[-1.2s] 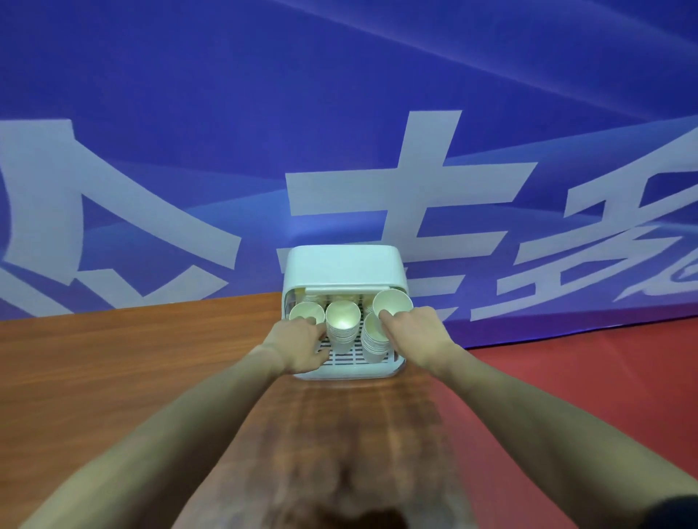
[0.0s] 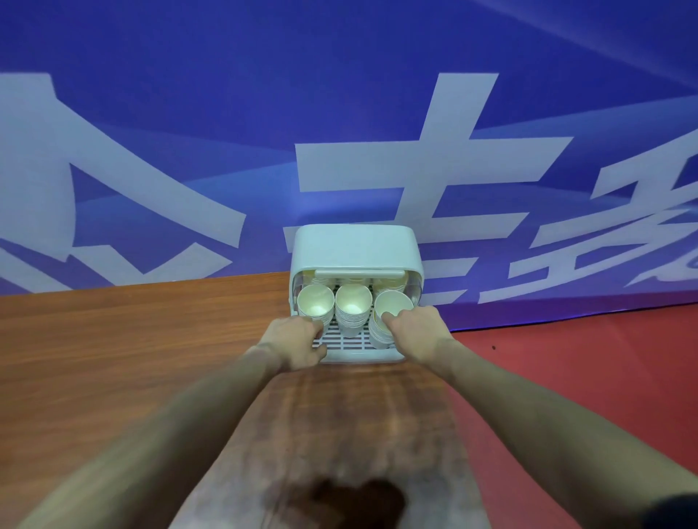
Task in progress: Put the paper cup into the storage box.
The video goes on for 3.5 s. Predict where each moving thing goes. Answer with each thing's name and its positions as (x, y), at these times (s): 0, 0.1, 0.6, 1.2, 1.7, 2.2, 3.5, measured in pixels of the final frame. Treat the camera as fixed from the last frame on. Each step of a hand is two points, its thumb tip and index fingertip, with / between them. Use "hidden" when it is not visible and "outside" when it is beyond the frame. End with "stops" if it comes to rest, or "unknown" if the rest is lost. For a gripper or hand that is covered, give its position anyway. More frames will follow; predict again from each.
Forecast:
stack of white paper cups: (384, 329) (384, 329) (383, 328) (386, 325) (396, 320) stops
left hand: (326, 342)/(317, 333) (326, 346)/(318, 334) (336, 334)/(326, 330) (377, 315)/(381, 317) (385, 313)/(393, 313) (327, 338)/(341, 341) (295, 321)/(305, 313)
right hand: (407, 326)/(393, 317) (408, 327)/(393, 318) (388, 316)/(398, 303) (406, 315)/(398, 317) (413, 308)/(403, 307) (380, 326)/(377, 321) (338, 329)/(326, 319)

